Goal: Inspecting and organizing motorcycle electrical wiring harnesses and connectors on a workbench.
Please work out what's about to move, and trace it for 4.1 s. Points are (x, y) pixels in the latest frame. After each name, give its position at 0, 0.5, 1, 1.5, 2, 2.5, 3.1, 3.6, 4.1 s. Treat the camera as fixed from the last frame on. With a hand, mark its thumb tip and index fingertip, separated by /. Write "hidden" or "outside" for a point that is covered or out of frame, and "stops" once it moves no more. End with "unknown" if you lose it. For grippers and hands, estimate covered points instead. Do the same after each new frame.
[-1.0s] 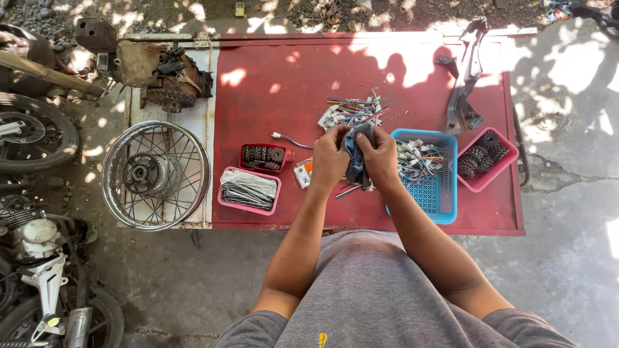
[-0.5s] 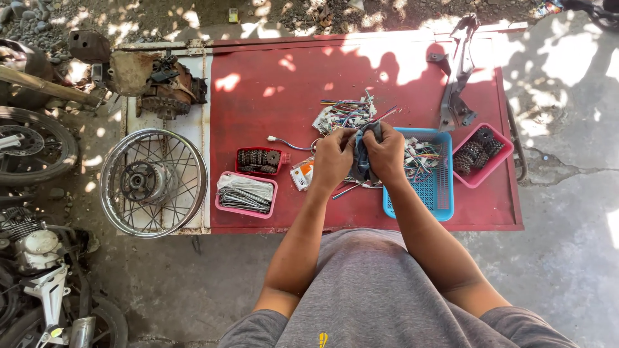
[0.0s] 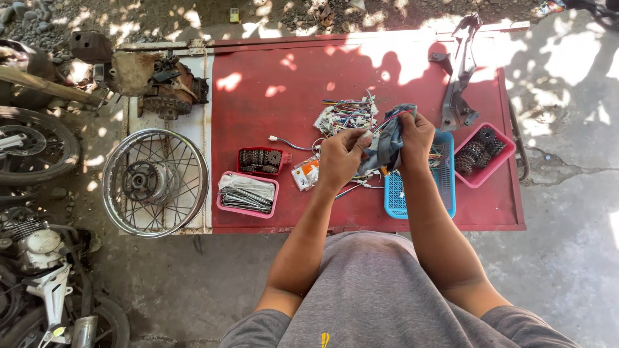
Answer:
blue-gray cleaning rag: (386, 143) (363, 153) (391, 138) (357, 152) (388, 133) (355, 156) (392, 148) (360, 165) (364, 164)
short multicolored wire harness with connector: (379, 127) (369, 115) (381, 123) (366, 114) (378, 122) (371, 116) (360, 114) (376, 120) (351, 120)
left hand: (369, 135)/(368, 133) (360, 129)/(360, 125) (368, 138)/(366, 133) (353, 132)/(356, 128) (364, 136)/(364, 133) (354, 135)/(358, 132) (344, 133)/(346, 131) (362, 135)/(362, 133) (359, 124)/(362, 125)
right hand: (401, 110)/(397, 122) (365, 125)/(362, 131) (404, 107)/(399, 110) (359, 119)/(352, 121) (403, 96)/(392, 100) (360, 120)/(351, 122) (435, 127)/(402, 130) (360, 137)/(358, 145) (353, 152)/(361, 162)

